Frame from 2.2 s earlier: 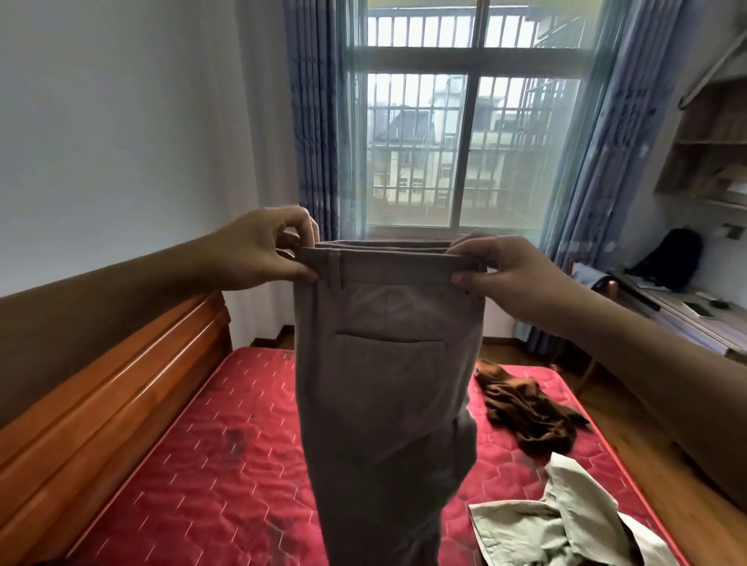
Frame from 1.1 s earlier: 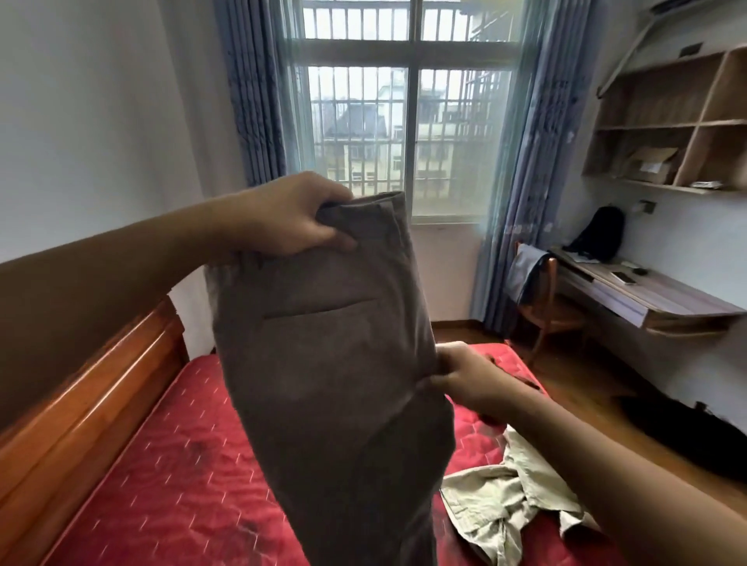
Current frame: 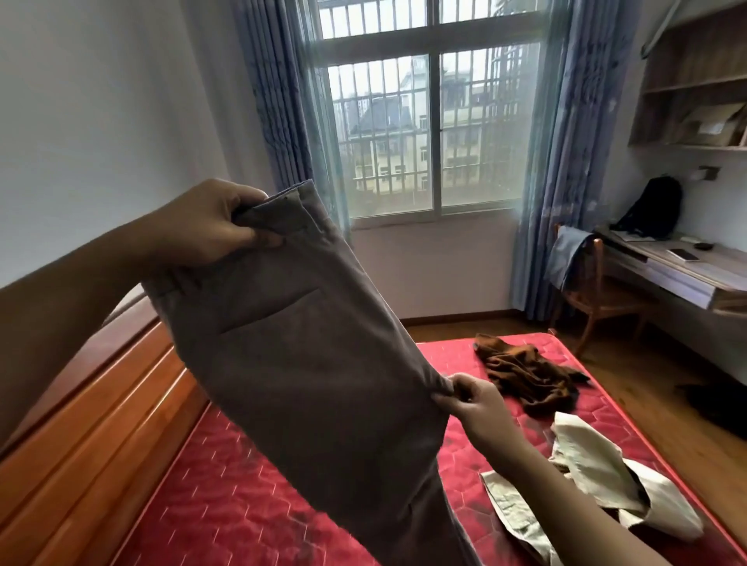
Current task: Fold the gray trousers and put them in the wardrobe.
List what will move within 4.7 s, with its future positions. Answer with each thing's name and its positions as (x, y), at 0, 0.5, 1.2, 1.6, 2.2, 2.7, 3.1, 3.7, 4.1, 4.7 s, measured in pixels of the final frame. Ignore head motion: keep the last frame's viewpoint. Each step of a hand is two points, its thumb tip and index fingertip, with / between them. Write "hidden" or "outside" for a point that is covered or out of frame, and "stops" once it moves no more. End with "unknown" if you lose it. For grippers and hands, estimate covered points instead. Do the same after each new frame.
gray trousers: (321, 373) (318, 402) (352, 449) (467, 500) outside outside (373, 562) (383, 535) (378, 463) (386, 541)
left hand: (283, 241)/(293, 228) (331, 273)/(330, 270) (364, 316)/(356, 310) (351, 399)/(355, 360) (420, 410)/(409, 406) (331, 435)/(329, 425) (330, 463)/(327, 456) (343, 468)/(342, 463) (344, 379)/(342, 365) outside
right hand: (431, 398)/(442, 404) (352, 303)/(353, 279) (377, 321)/(371, 302) (498, 336)/(498, 330) (654, 415)/(621, 396) (454, 461)/(449, 433) (432, 478)/(419, 455) (411, 470)/(407, 457) (387, 381)/(391, 368) outside

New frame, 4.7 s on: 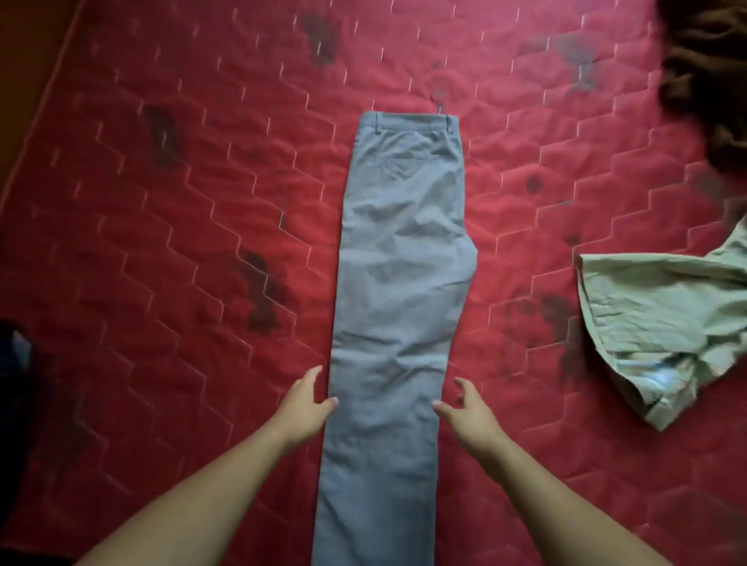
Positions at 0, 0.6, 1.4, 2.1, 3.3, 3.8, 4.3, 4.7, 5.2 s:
gray trousers: (392, 333) (392, 348) (391, 360) (397, 339) (397, 339) (397, 339) (397, 339) (390, 349) (395, 308)
left hand: (336, 401)/(321, 368) (330, 484)/(331, 455) outside (367, 498)/(365, 452) (377, 325)/(372, 289) (370, 495)/(369, 449) outside/(350, 540) outside (324, 544)/(344, 551)
right hand: (433, 404)/(450, 380) (412, 476)/(411, 474) outside (393, 499)/(406, 455) (402, 316)/(413, 281) (391, 482)/(404, 441) outside/(411, 556) outside (431, 549)/(419, 555)

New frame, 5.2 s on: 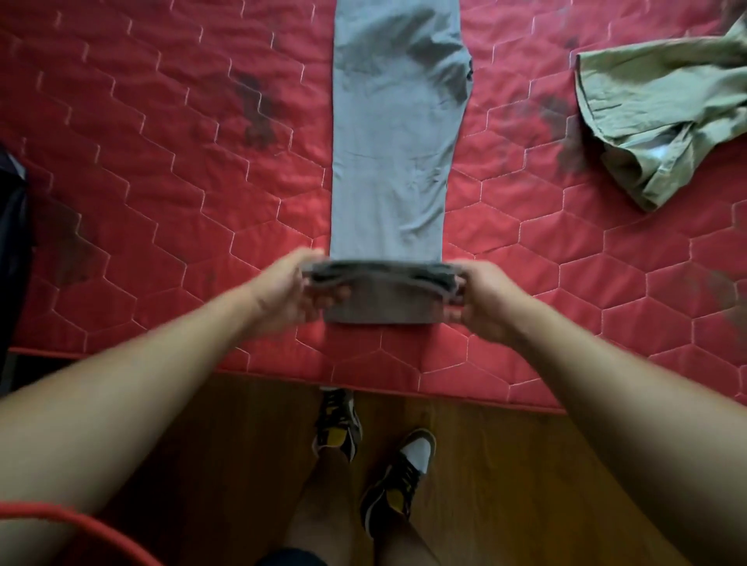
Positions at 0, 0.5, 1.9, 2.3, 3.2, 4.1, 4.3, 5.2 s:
gray trousers: (392, 158) (400, 154) (396, 168) (400, 155) (398, 124) (397, 176) (397, 173) (397, 152)
left hand: (331, 251)/(350, 273) (348, 256)/(339, 245) (350, 213)/(351, 212) (352, 185)/(356, 182) (351, 225)/(357, 220) (356, 175)/(359, 175) (354, 135)/(360, 134) (361, 221)/(366, 225)
right hand: (436, 267)/(425, 272) (419, 254)/(424, 253) (420, 220)/(422, 220) (415, 192)/(411, 203) (418, 221)/(412, 219) (417, 170)/(414, 172) (418, 135)/(414, 133) (418, 240)/(410, 239)

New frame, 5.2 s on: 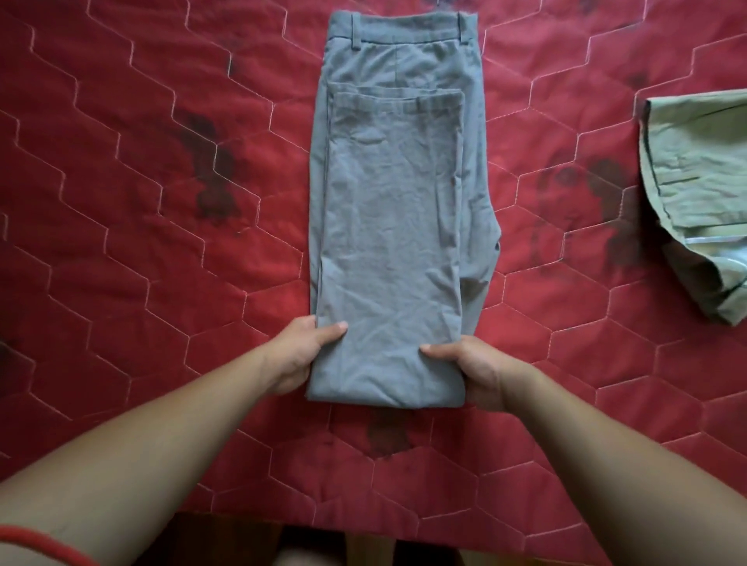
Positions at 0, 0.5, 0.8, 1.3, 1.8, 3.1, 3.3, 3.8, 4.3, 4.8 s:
gray trousers: (397, 212) (394, 248) (390, 249) (393, 235) (394, 228) (393, 255) stops
left hand: (348, 329)/(356, 328) (345, 350)/(353, 347) (337, 224)/(337, 215) (328, 139)/(316, 108) (333, 139)/(317, 126) (318, 340)/(305, 296) (357, 306)/(354, 252) (349, 242)/(338, 189) (366, 167)/(353, 111) (367, 176)/(350, 125)
right hand: (420, 357)/(410, 347) (411, 367)/(406, 361) (424, 238)/(417, 233) (430, 149)/(427, 142) (424, 136)/(422, 142) (439, 362)/(451, 324) (412, 311)/(427, 259) (406, 246)/(424, 197) (392, 165)/(414, 110) (397, 169)/(419, 122)

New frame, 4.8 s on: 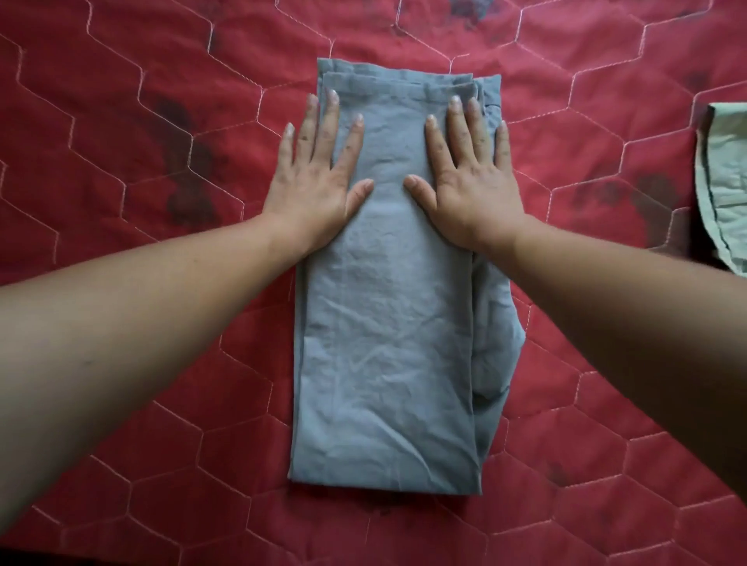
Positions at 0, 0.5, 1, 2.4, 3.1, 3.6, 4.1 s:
gray trousers: (399, 278) (399, 278) (399, 278) (408, 240) (404, 332) (410, 306) (401, 293)
left hand: (372, 184)/(355, 121) (343, 429)/(341, 366) (352, 498)/(369, 421) (321, 290)/(323, 268) (326, 384)/(338, 370) (315, 273)/(325, 248) (319, 235)/(327, 231)
right hand: (409, 176)/(437, 120) (444, 421)/(456, 358) (399, 483)/(389, 419) (473, 328)/(455, 309) (466, 406)/(456, 397) (483, 295)/(471, 282) (473, 277)/(478, 263)

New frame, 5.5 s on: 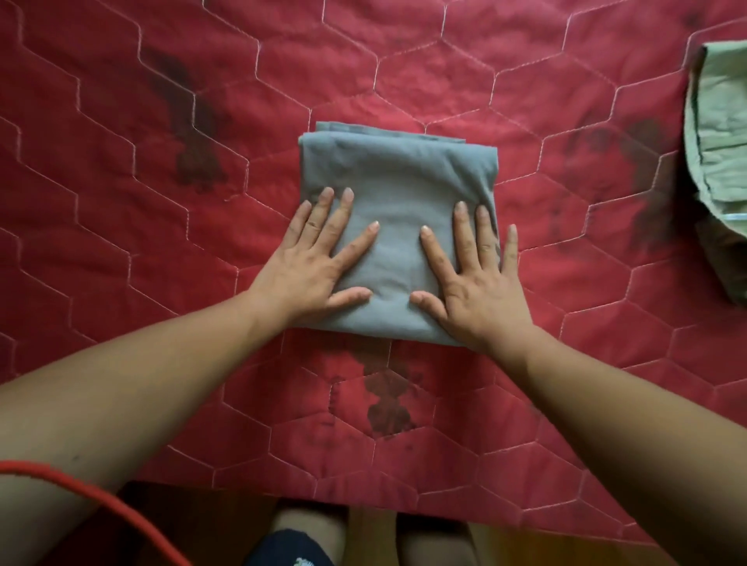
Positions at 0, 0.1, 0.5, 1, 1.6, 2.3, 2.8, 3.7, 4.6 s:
gray trousers: (397, 236) (397, 236) (397, 236) (397, 287) (416, 235) (421, 222) (419, 219) (417, 224) hidden
left hand: (368, 287)/(371, 221) (360, 306)/(366, 240) (359, 240)/(361, 176) (356, 229)/(356, 168) (321, 179)/(308, 151) (385, 271)/(390, 211) (383, 267)/(383, 212) (352, 224)/(351, 193) unknown
right hand: (413, 291)/(429, 229) (422, 315)/(430, 252) (423, 263)/(435, 205) (423, 231)/(435, 171) (471, 166)/(492, 134) (428, 282)/(439, 225) (417, 264)/(426, 210) (465, 227)/(487, 187) unknown

